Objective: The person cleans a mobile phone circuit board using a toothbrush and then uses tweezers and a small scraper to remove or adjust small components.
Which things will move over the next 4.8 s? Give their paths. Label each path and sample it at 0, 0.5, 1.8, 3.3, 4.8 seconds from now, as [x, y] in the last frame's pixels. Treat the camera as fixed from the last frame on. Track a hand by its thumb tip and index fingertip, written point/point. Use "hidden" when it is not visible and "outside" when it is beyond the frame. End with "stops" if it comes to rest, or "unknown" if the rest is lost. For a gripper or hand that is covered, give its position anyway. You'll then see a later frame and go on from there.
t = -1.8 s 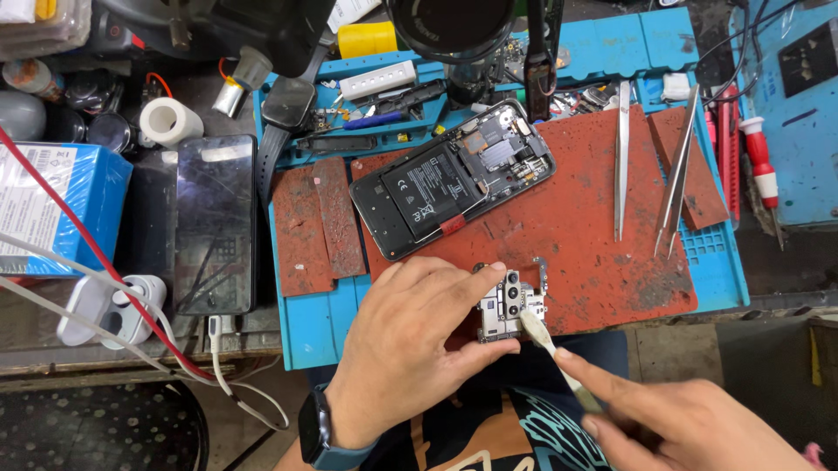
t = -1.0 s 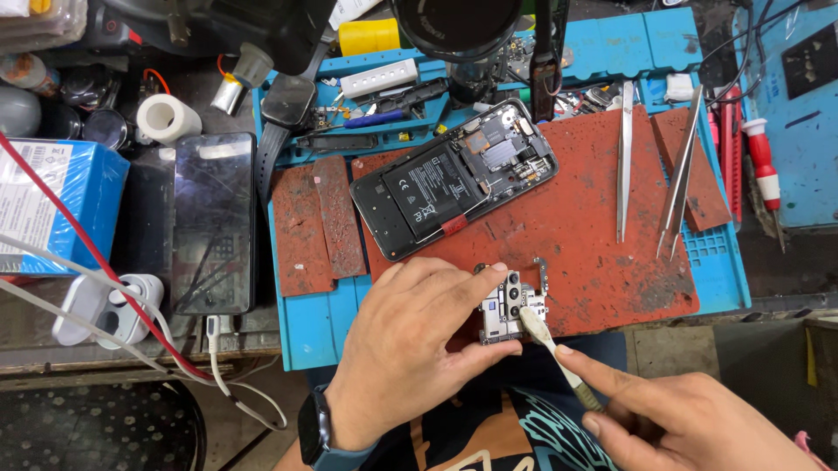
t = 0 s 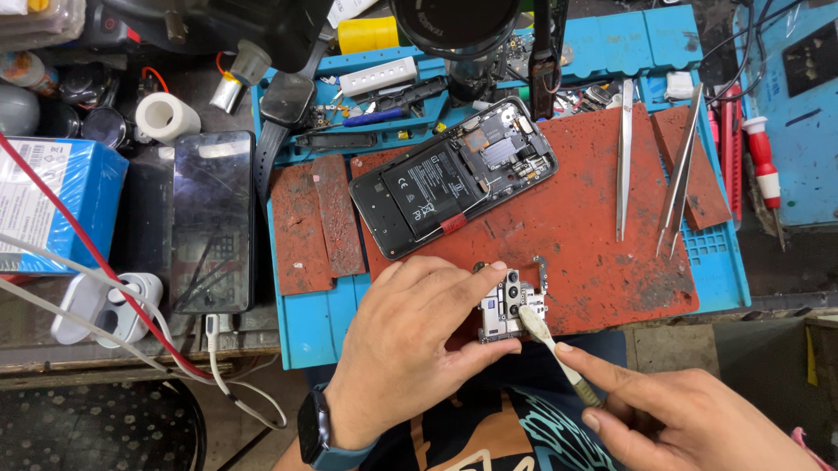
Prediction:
white toothbrush: [576, 381] [579, 380] [573, 365] [593, 354] [590, 352]
left hand: [515, 350]/[500, 263] [514, 350]/[499, 263] [514, 354]/[498, 263] [518, 355]/[490, 261] [522, 376]/[496, 275]
right hand: [596, 423]/[561, 346] [603, 425]/[563, 345] [590, 411]/[569, 331] [613, 395]/[571, 344] [635, 387]/[572, 356]

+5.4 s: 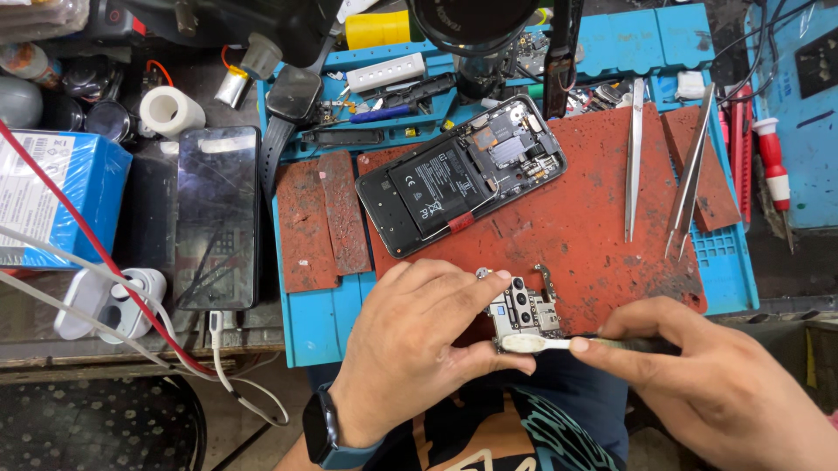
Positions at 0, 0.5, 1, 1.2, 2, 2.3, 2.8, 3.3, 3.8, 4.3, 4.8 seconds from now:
phone circuit board: [521, 307] [521, 308] [520, 307] [520, 307] [520, 308] [520, 307] [520, 308] [519, 307] [503, 280] [498, 280] [511, 287]
white toothbrush: [600, 345] [577, 349] [595, 347] [568, 349] [603, 346] [603, 346] [599, 349] [589, 347] [607, 356] [567, 350] [665, 264]
left hand: [529, 373]/[503, 274] [525, 373]/[502, 275] [525, 371]/[499, 275] [524, 370]/[501, 274] [528, 372]/[499, 275] [527, 369]/[499, 274] [529, 370]/[500, 273] [526, 373]/[501, 274] [522, 344]/[483, 250] [519, 340]/[485, 252] [512, 343]/[492, 255]
right hand: [640, 383]/[579, 349] [615, 389]/[553, 352] [636, 385]/[577, 350] [609, 389]/[547, 354] [629, 378]/[582, 349] [622, 377]/[578, 346] [617, 381]/[577, 350] [622, 385]/[571, 346] [613, 378]/[599, 308] [563, 385]/[554, 298] [643, 322]/[673, 236]

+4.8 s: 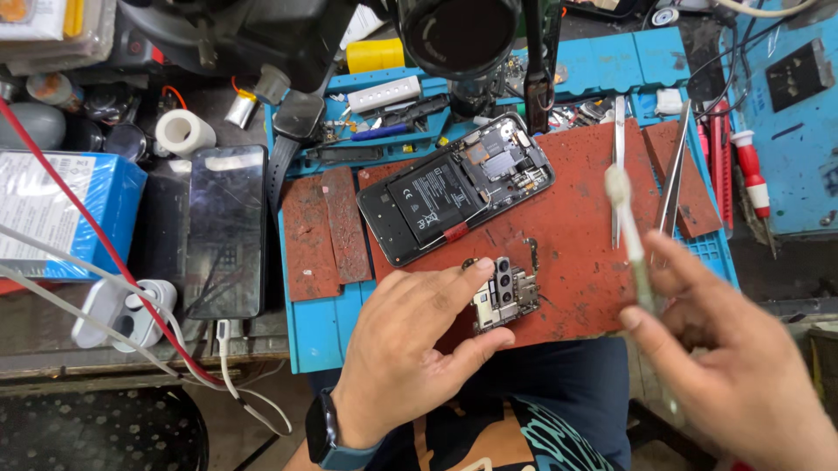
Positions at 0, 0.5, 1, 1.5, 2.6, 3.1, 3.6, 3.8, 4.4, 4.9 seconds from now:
phone circuit board: [503, 289] [507, 274] [509, 314] [502, 310] stops
white toothbrush: [638, 262] [710, 178] [737, 157] stops
straight steel tweezers: [618, 164] [618, 164] [618, 164] [629, 170] [753, 250] [679, 291] [650, 306] [655, 313] [654, 319] [653, 325]
left hand: [506, 343]/[485, 260] [477, 314]/[490, 276] [484, 327]/[500, 302] [471, 331]/[503, 301] [503, 342]/[503, 309] [519, 357]/[505, 314] [511, 347]/[504, 315] stops
right hand: [633, 325]/[657, 242] [692, 205]/[754, 142] [618, 213]/[646, 175] [639, 199]/[662, 152] [733, 265]/[726, 264] [607, 277]/[646, 279] [584, 299]/[611, 304] [586, 304]/[612, 306] [584, 305]/[608, 308] [583, 306]/[604, 309]

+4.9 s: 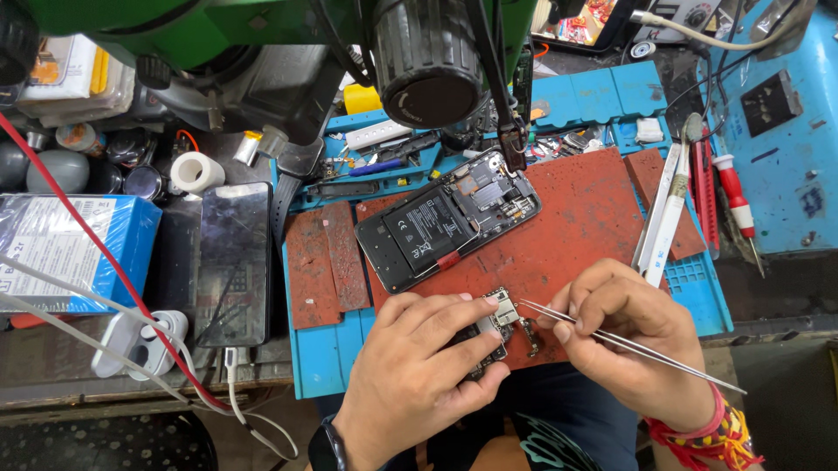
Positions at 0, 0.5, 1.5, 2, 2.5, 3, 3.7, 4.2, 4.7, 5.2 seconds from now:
straight steel tweezers: [632, 347] [632, 346] [620, 357] [612, 354] [652, 370] [605, 361] [603, 356] [649, 315] [547, 278] [547, 278]
right hand: [566, 330]/[584, 333] [564, 331]/[582, 333] [542, 339]/[572, 346] [544, 331]/[569, 339] [583, 340]/[610, 348] [537, 335]/[566, 347] [538, 333]/[564, 342] [601, 279]/[600, 278] [678, 225]/[691, 193] [700, 203]/[707, 182]

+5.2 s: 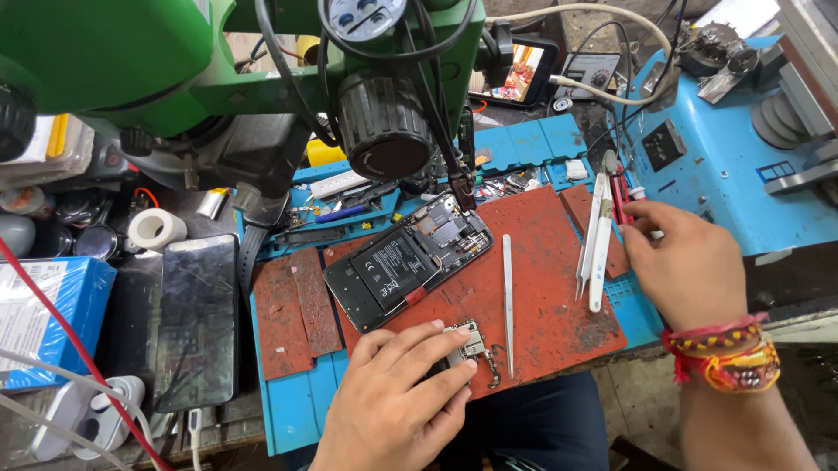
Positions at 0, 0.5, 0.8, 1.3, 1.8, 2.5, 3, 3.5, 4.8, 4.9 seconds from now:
straight steel tweezers: [508, 304] [504, 303] [510, 306] [535, 321] [599, 375] [560, 380] [559, 378] [597, 375] [662, 321] [661, 324]
left hand: [462, 396]/[467, 371] [441, 398]/[462, 365] [454, 394]/[456, 351] [477, 411]/[451, 342] [479, 412]/[456, 356] [474, 411]/[457, 365] [477, 412]/[457, 366] [480, 413]/[459, 357] [497, 408]/[455, 377] [499, 410]/[457, 374]
right hand: [626, 226]/[629, 209] [527, 311]/[508, 284] [534, 335]/[506, 308] [567, 346]/[523, 307] [568, 368]/[592, 367] [529, 384]/[558, 385] [525, 382]/[557, 382] [553, 367]/[566, 363] [627, 297]/[641, 288] [623, 296]/[637, 288]

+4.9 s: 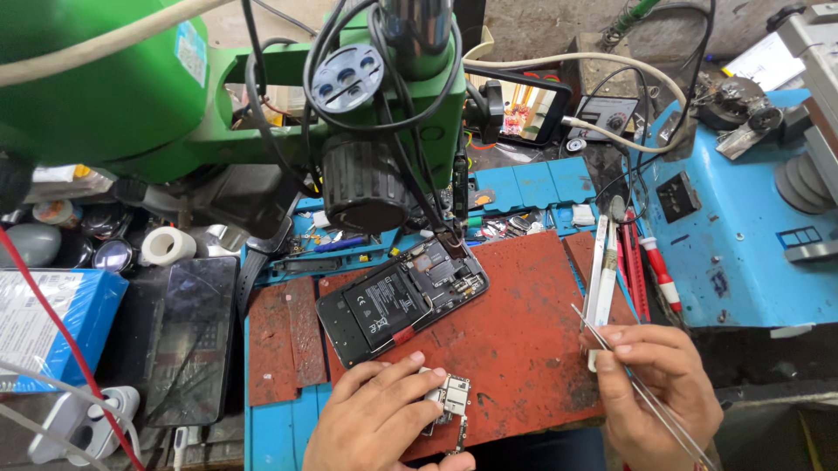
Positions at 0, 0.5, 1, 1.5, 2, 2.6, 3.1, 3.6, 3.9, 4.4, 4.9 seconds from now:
phone circuit board: [441, 402] [442, 396] [437, 397] [446, 395] [459, 388] stops
straight steel tweezers: [642, 387] [631, 381] [630, 395] [626, 428] [594, 443] [566, 426] [558, 419] stops
left hand: [468, 458]/[431, 415] [468, 449]/[435, 406] [463, 456]/[444, 396] [473, 454]/[455, 386] [482, 454]/[470, 382] [480, 448]/[461, 392] [478, 449]/[460, 399] stops
right hand: [609, 350]/[623, 344] [601, 347]/[616, 338] [599, 365]/[621, 364] [592, 408]/[619, 393] [550, 419]/[566, 416] [529, 411]/[544, 410] stops

